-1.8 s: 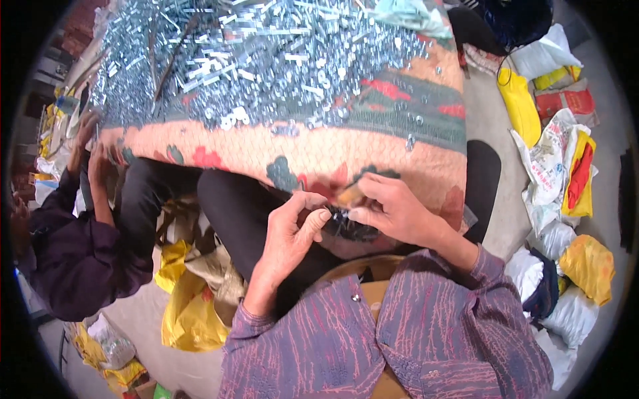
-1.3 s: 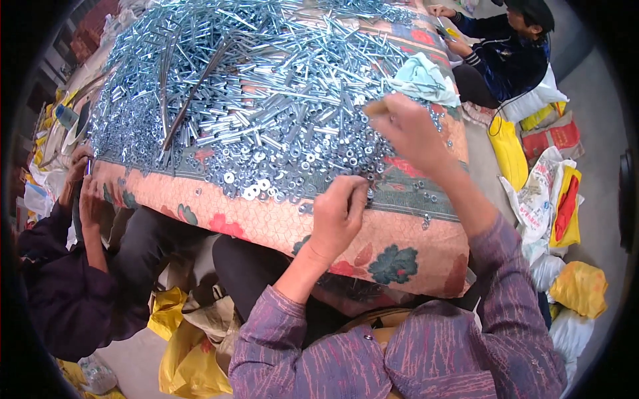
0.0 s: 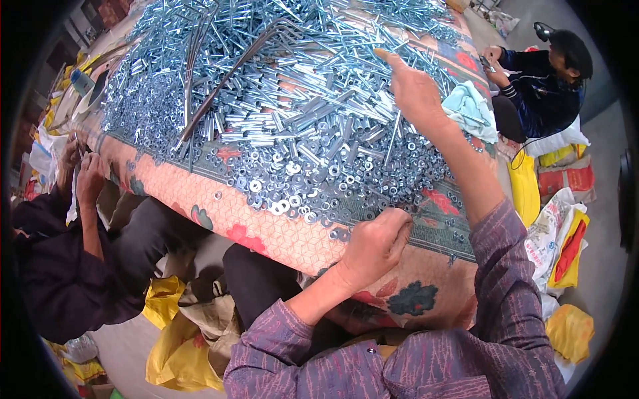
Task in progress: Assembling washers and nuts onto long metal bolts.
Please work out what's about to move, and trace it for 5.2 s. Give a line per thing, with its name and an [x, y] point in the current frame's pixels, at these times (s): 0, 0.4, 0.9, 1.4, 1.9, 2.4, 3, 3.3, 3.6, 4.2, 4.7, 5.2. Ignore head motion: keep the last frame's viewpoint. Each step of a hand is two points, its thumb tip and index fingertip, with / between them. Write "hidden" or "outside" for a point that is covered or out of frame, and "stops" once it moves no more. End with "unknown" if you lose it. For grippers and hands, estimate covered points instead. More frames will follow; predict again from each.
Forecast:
bunch of long metal bolts: hidden hidden hidden hidden hidden [354, 40] [404, 157] [406, 189] [401, 192] [436, 190] [436, 200] [443, 210]
left hand: [406, 227]/[407, 221] [407, 228]/[408, 222] [406, 227]/[406, 222] [407, 227]/[407, 223] [407, 226]/[407, 222] [409, 223]/[409, 219] [402, 192]/[383, 159] [408, 194]/[396, 177] [402, 189]/[391, 175] [442, 207]/[443, 185] [438, 200]/[439, 188] [444, 198]/[448, 188]
right hand: [397, 76]/[381, 54] [387, 83]/[374, 62] [318, 106]/[321, 91] [312, 110]/[312, 90] [312, 104]/[311, 95] [342, 63]/[343, 60] [410, 189]/[405, 180] [404, 215]/[402, 200] [403, 218]/[403, 205] [434, 211]/[419, 185] [415, 217]/[426, 187] [420, 221]/[425, 203]

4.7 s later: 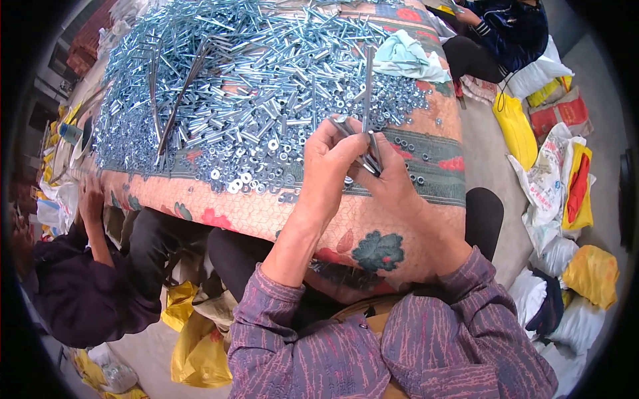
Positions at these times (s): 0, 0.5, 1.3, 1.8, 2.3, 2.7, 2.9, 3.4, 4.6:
bunch of long metal bolts: [363, 145] [372, 152] [364, 158] [363, 168] [364, 145] [398, 154] [441, 126] [409, 143] [345, 185]
left hand: [360, 143]/[359, 132] [356, 139]/[360, 128] [361, 168]/[350, 138] [364, 173]/[357, 136] [307, 128]/[306, 122] [383, 200]/[382, 171] [349, 200]/[350, 171] [360, 188]/[354, 165] [348, 212]/[357, 219]
right hand: [349, 167]/[356, 137] [356, 170]/[360, 153] [352, 177]/[348, 157] [347, 186]/[341, 166] [350, 160]/[349, 156] [396, 123]/[374, 125] [425, 114]/[408, 109] [379, 137]/[370, 130] [380, 166]/[371, 126]

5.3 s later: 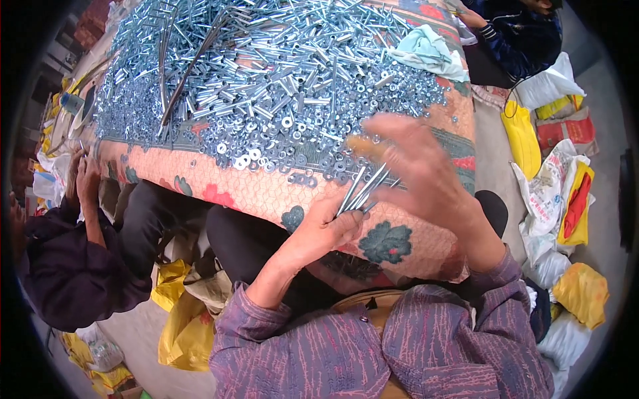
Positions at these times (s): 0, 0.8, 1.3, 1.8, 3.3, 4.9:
bunch of long metal bolts: [361, 190] [355, 182] [366, 142] [393, 135] [367, 179] [361, 150]
left hand: [360, 210]/[369, 207] [333, 195]/[334, 201] [374, 169]/[375, 154] [383, 202]/[379, 156] [340, 191]/[342, 185] [300, 130]/[309, 140]
right hand: [380, 176]/[369, 140] [395, 176]/[379, 160] [379, 167]/[367, 169] [393, 157]/[377, 158] [375, 206]/[361, 200] [357, 174]/[342, 158]

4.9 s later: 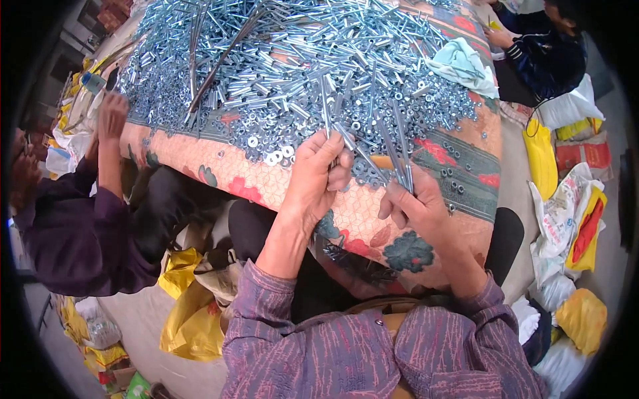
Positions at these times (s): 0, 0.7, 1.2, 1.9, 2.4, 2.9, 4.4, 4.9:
bunch of long metal bolts: [397, 160] [413, 166] [399, 181] [407, 147] [410, 151] [396, 163] [410, 143] [388, 164]
bunch of bolts with metal sleeves: [327, 120] [359, 138] [360, 158] [301, 94] [290, 86] [333, 127] [339, 83] [335, 127]
left hand: [340, 133]/[348, 144] [357, 167]/[363, 161] [368, 192]/[368, 187] [312, 104]/[290, 108] [309, 105]/[310, 112] [332, 146]/[349, 158] [338, 105]/[323, 105] [348, 155]/[354, 152]
right hand: [392, 183]/[378, 165] [408, 192]/[392, 170] [404, 198]/[385, 195] [406, 169]/[390, 162] [408, 177]/[394, 165] [405, 188]/[390, 175] [412, 167]/[398, 154] [402, 187]/[386, 168]

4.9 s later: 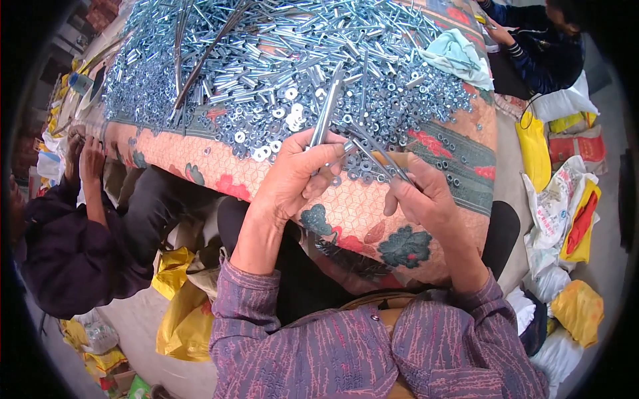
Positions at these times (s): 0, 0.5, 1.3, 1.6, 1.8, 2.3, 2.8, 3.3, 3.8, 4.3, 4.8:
bunch of long metal bolts: [381, 158] [387, 161] [421, 122] [399, 135] [376, 153] [373, 160] [374, 163] hidden hidden hidden hidden
bunch of bolts with metal sleeves: [324, 120] [306, 122] [330, 65] [323, 67] [330, 104] [326, 135] [333, 141] [347, 151] [360, 155] [277, 53] [291, 55]
left hand: [338, 148]/[345, 145] [335, 150]/[337, 149] [345, 88]/[336, 93] [332, 91]/[321, 94] [349, 113]/[345, 117] [344, 132]/[343, 138] [349, 139]/[345, 141] [370, 157]/[363, 156] [377, 159]/[380, 158] [307, 74]/[303, 77] [291, 78]/[288, 80]
right hand: [396, 181]/[379, 161] [390, 175]/[372, 173] [417, 149]/[403, 146] [409, 159]/[393, 152] [394, 167]/[383, 155] [391, 176]/[379, 162] [391, 184]/[380, 158] [385, 177]/[373, 149] [381, 158]/[372, 132] [364, 135]/[361, 128] [357, 124]/[353, 121]

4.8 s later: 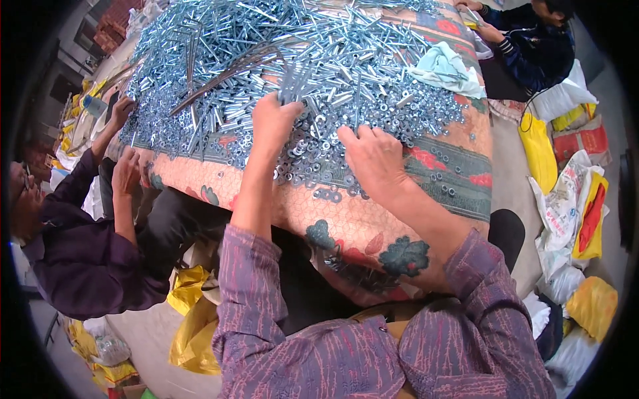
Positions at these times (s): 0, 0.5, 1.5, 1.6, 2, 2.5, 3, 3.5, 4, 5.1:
bunch of bolts with metal sleeves: [293, 85] [292, 136] [294, 147] [298, 146] [286, 152] [321, 169] [330, 173] [340, 168] [396, 195] [379, 190]
left hand: [294, 106]/[292, 107] [303, 145]/[312, 140] [318, 160]/[314, 155] [321, 160]/[317, 154] [301, 153]/[306, 160] [329, 165]/[341, 164] [335, 168]/[349, 168] [351, 180]/[361, 177] [395, 224]/[393, 224] [386, 224]/[391, 217]
right hand: [355, 145]/[352, 143] [372, 137]/[361, 130] [365, 186]/[347, 161] [361, 186]/[345, 163] [338, 176]/[322, 159] [340, 147]/[333, 136] [403, 197]/[395, 184] [405, 185]/[405, 177] [434, 168]/[430, 164] [446, 154]/[450, 143]

